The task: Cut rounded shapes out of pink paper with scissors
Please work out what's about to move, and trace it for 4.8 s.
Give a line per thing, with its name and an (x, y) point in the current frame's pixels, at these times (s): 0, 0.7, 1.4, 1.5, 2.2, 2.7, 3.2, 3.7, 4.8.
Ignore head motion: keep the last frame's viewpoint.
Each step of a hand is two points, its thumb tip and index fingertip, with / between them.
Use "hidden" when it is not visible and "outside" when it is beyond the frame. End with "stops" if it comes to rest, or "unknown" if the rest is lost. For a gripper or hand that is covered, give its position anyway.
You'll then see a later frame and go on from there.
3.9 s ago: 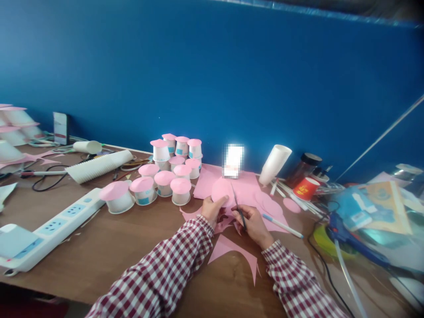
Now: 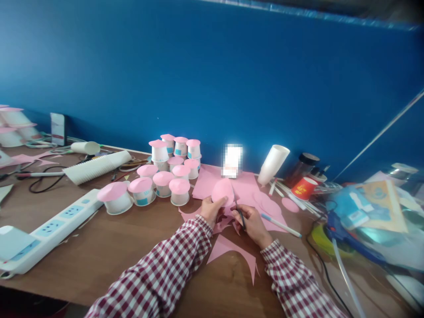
black-handled scissors: (237, 208) (237, 208) (237, 208) (236, 208) (237, 207) (239, 206) (241, 204) (244, 202) (262, 200)
rounded pink paper piece: (223, 192) (222, 192) (222, 192) (222, 192) (223, 192) (225, 193) (225, 194) (221, 192) (231, 197)
right hand: (232, 211)/(231, 212) (232, 211)/(230, 211) (232, 213)/(231, 213) (232, 213)/(231, 214) (232, 212)/(230, 212) (233, 211)/(237, 215) (234, 209)/(235, 212) (237, 206)/(236, 204) (252, 199)/(256, 191)

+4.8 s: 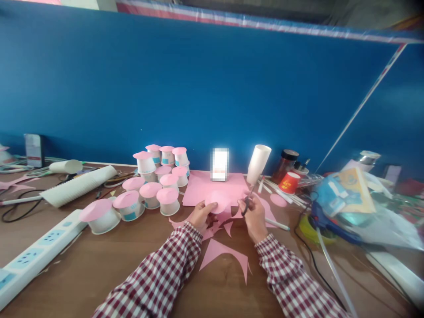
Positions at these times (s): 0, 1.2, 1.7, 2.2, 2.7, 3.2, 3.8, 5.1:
black-handled scissors: (248, 200) (235, 203) (230, 204) (221, 217) (228, 204) (224, 208) stops
rounded pink paper piece: (219, 201) (215, 194) (213, 194) (216, 197) (210, 193) (210, 195) stops
left hand: (218, 202)/(217, 202) (215, 199)/(212, 199) (214, 199)/(212, 201) (217, 203)/(217, 206) (211, 196)/(208, 197) (214, 197)/(210, 199) stops
right hand: (239, 199)/(243, 192) (231, 206)/(232, 199) (224, 212)/(229, 205) (218, 226)/(223, 221) (222, 213)/(224, 206) (220, 214)/(219, 213) stops

